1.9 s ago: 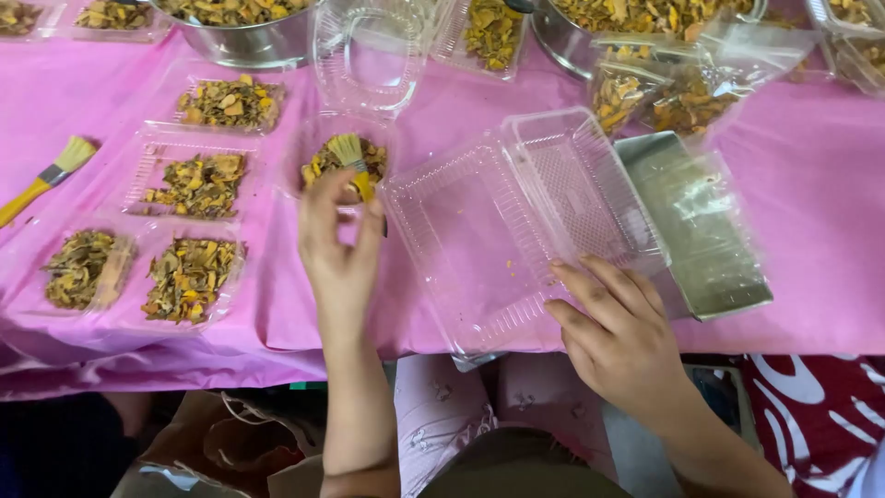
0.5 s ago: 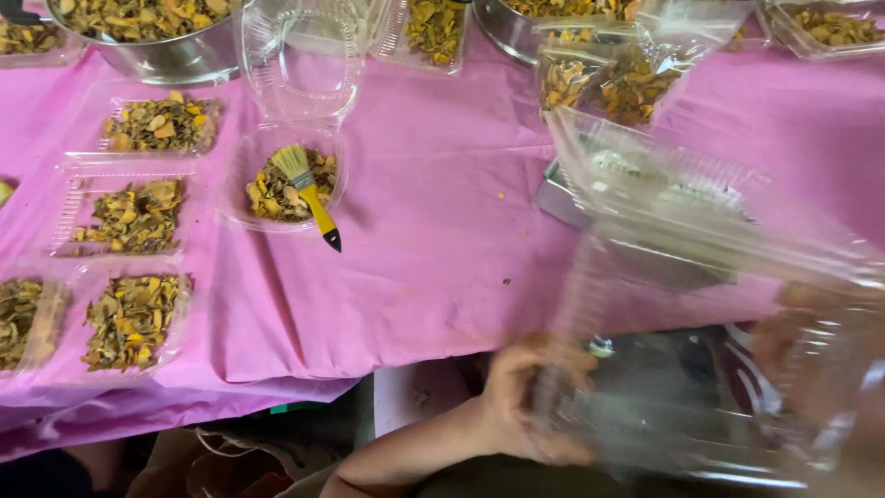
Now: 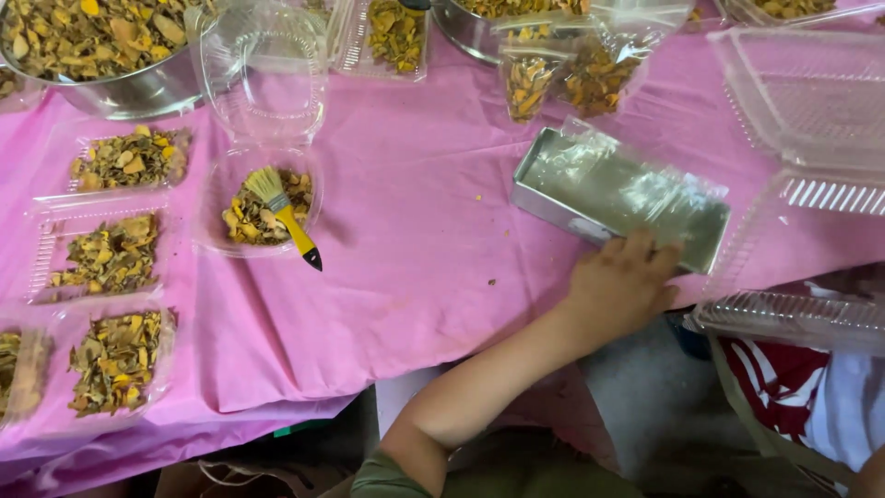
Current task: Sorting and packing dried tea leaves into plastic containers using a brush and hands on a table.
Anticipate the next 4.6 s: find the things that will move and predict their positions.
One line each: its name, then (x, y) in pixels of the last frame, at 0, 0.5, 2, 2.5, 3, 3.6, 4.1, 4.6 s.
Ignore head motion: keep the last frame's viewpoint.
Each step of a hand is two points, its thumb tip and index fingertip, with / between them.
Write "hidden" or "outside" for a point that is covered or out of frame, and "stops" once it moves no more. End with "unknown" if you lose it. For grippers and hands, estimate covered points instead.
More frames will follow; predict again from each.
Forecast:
rectangular clear plastic clamshell container: (713, 249) (745, 232) (638, 194) stops
rectangular metal loaf tin: (619, 201) (547, 219) (500, 192) stops
rounded clear clamshell container of dried leaves: (265, 184) (265, 184) (265, 184) (265, 184) (265, 184) (265, 184) (272, 176) (310, 187)
yellow-handled brush: (288, 219) (288, 219) (288, 219) (288, 219) (288, 219) (288, 219) (288, 219) (323, 189)
left hand: (674, 292)/(669, 257) (531, 328)/(527, 293) unknown

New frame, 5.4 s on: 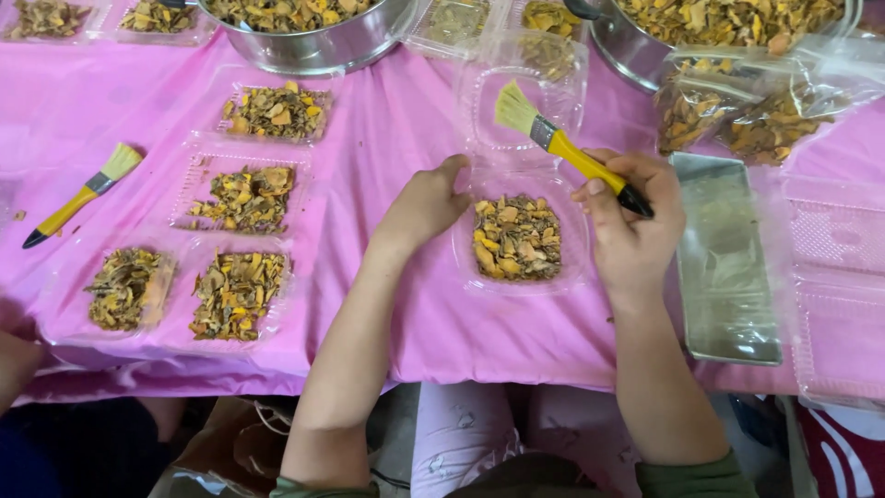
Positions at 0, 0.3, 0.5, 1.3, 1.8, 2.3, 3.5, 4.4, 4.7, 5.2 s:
rounded clear clamshell container of dried leaves: (519, 214) (530, 241) (530, 241) (538, 257) stops
yellow-handled brush: (570, 149) (605, 155) (615, 156) (693, 261) (646, 293) (634, 288) (699, 317) (678, 329) (640, 329) (599, 301)
dried yellow leaf piece: hidden hidden hidden (545, 211) (540, 170) stops
dried yellow leaf piece: hidden hidden hidden hidden (539, 208) (537, 201) hidden (513, 172) stops
left hand: (469, 205)/(467, 169) (478, 228)/(477, 203) (480, 208)/(474, 200) (534, 220)/(542, 207) (532, 214)/(544, 203) (531, 213)/(540, 201) (493, 182)/(515, 160) (529, 252)/(523, 239) (518, 246)/(538, 237) (529, 226)/(533, 230)
right hand: (598, 179)/(617, 170) (629, 181)/(641, 174) (643, 184)/(665, 172) (741, 304)/(734, 287) (698, 303)/(680, 299) (683, 285)/(666, 284) (755, 328)/(756, 315) (729, 328)/(728, 312) (687, 319)/(684, 304) (655, 302)/(653, 297)

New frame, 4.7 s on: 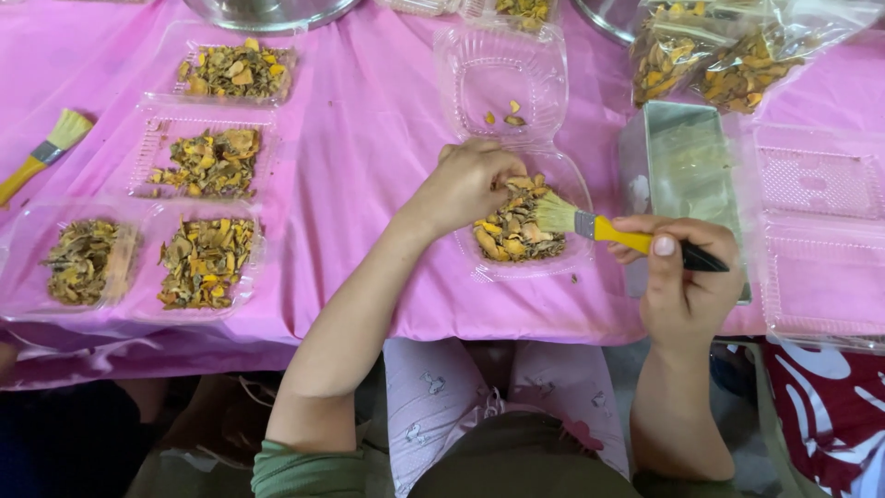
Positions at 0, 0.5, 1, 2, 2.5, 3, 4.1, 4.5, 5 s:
yellow-handled brush: (618, 234) (578, 214) (591, 209) (646, 230) (633, 220) (603, 218) (654, 209) (606, 212) (651, 216)
dried yellow leaf piece: hidden hidden (513, 159) (492, 108) stops
dried yellow leaf piece: hidden hidden hidden hidden hidden (509, 172) (501, 126) stops
left hand: (497, 193)/(517, 183) (507, 173)/(511, 178) (509, 157)/(508, 170) (522, 190)/(509, 164) (497, 195)/(520, 193) (501, 175)/(515, 158) (491, 205)/(478, 217) (502, 175)/(500, 181) (496, 130)/(503, 141)
right hand: (664, 240)/(660, 230) (633, 228)/(631, 226) (652, 233)/(636, 224) (716, 244)/(716, 235) (690, 228)/(683, 216) (656, 229)/(653, 217) (718, 225)/(717, 217) (653, 236)/(643, 222) (711, 235)/(697, 222)

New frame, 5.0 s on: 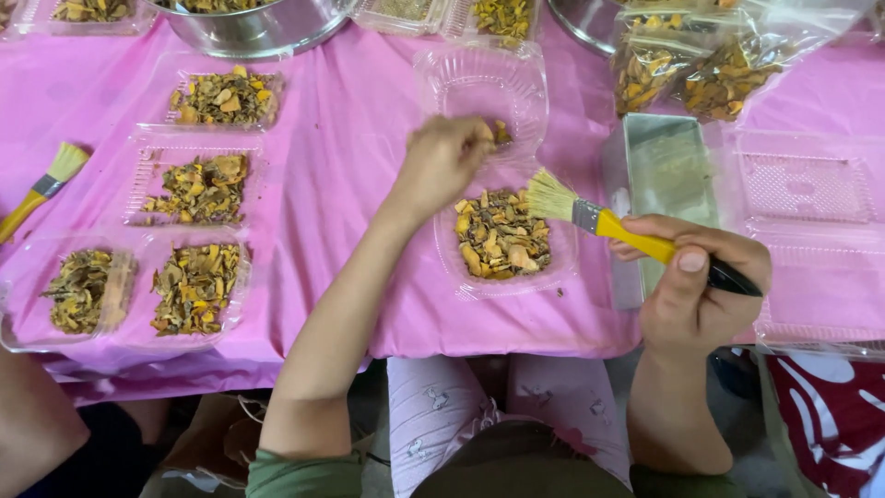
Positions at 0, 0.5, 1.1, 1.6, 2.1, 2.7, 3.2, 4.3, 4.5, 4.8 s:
yellow-handled brush: (626, 232) (659, 242) (659, 245) (626, 244) (604, 239) (652, 239) (566, 226) (603, 260) (623, 254) (588, 254)
dried yellow leaf piece: hidden hidden hidden (507, 183) (509, 185) (506, 127) (522, 141) hidden hidden hidden
dried yellow leaf piece: hidden hidden hidden hidden hidden hidden hidden (505, 183) (502, 182) (530, 151)
left hand: (479, 144)/(486, 155) (514, 232)/(515, 208) (510, 223)/(508, 223) (507, 170)/(518, 167) (509, 178)/(516, 179) (503, 124)/(507, 129) (507, 137)/(521, 143) (505, 187)/(512, 184) (499, 188)/(503, 187) (524, 163)/(530, 154)
right hand: (684, 252)/(674, 237) (736, 259)/(733, 252) (723, 257)/(724, 249) (690, 265)/(676, 261) (660, 259)/(643, 246) (726, 263)/(723, 247) (622, 236)/(598, 219) (652, 269)/(641, 262) (691, 278)/(666, 261) (636, 273)/(626, 257)

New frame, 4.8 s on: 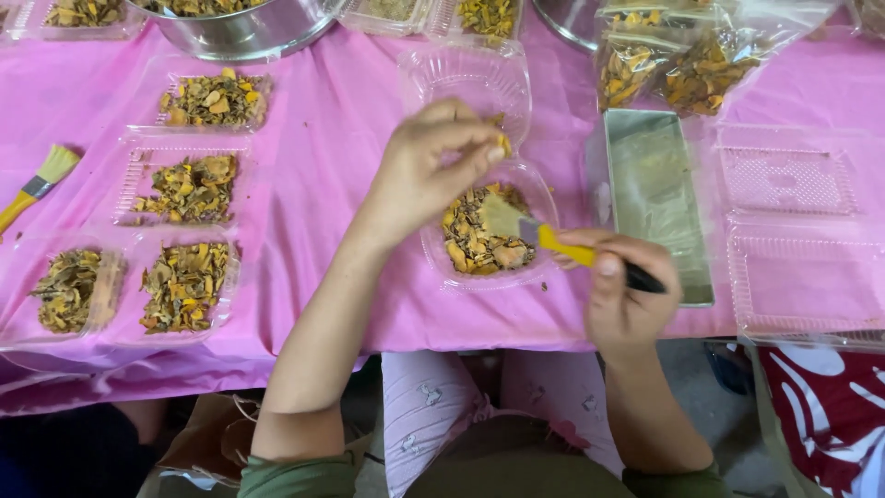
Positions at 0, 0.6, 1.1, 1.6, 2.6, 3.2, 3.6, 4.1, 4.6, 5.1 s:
yellow-handled brush: (560, 242) (636, 247) (559, 251) (549, 236) (619, 245) (611, 249) (599, 247) (620, 253) (582, 227) (614, 244)
left hand: (499, 155)/(504, 146) (482, 212)/(472, 214) (500, 170)/(510, 168) (489, 170)/(502, 155) (470, 207)/(470, 213) (474, 207)/(482, 207) (436, 123)/(454, 120) (438, 195)/(438, 196) (472, 188)/(476, 187) (430, 153)/(447, 149)
right hand: (605, 259)/(598, 245) (708, 283)/(708, 260) (616, 258)/(613, 257) (603, 262)/(602, 245) (668, 279)/(660, 266) (674, 291)/(665, 275) (662, 268)/(658, 253) (679, 269)/(677, 257) (621, 257)/(613, 247) (669, 266)/(664, 251)

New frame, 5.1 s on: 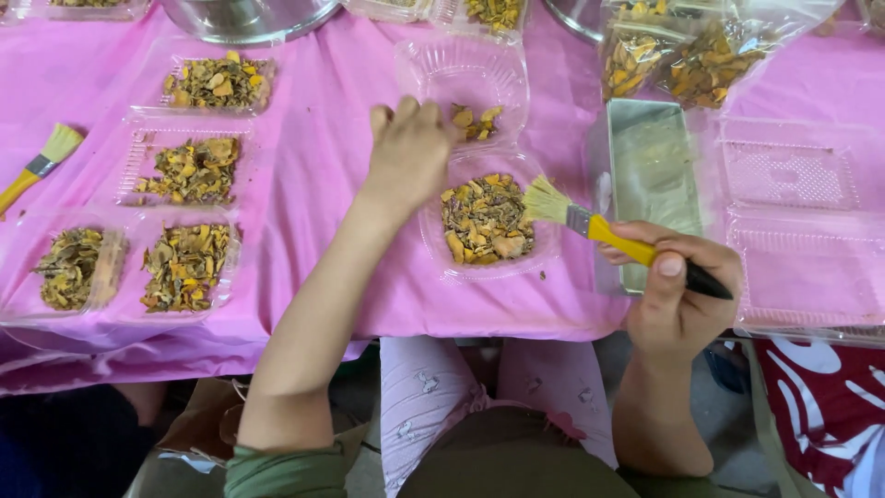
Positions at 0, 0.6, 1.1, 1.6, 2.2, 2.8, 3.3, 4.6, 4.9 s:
yellow-handled brush: (613, 235) (622, 229) (557, 238) (602, 232) (630, 239) (569, 248) (572, 227) (585, 216) (564, 211)
dried yellow leaf piece: hidden hidden hidden hidden hidden (501, 184) (498, 182) (482, 161) (483, 175)
left hand: (433, 145)/(450, 142) (470, 175)/(457, 185) (491, 173)/(502, 169) (460, 129)/(477, 119) (480, 218)/(469, 234) (483, 182)/(493, 184) (490, 171)/(487, 181) (475, 153)/(491, 152) (480, 155)/(490, 165)
right hand: (666, 257)/(662, 243) (673, 260)/(672, 242) (596, 250)/(594, 247) (652, 258)/(648, 240) (688, 268)/(685, 250) (609, 268)/(606, 265) (608, 267)/(599, 244) (622, 248)/(617, 241) (610, 253)/(610, 231)

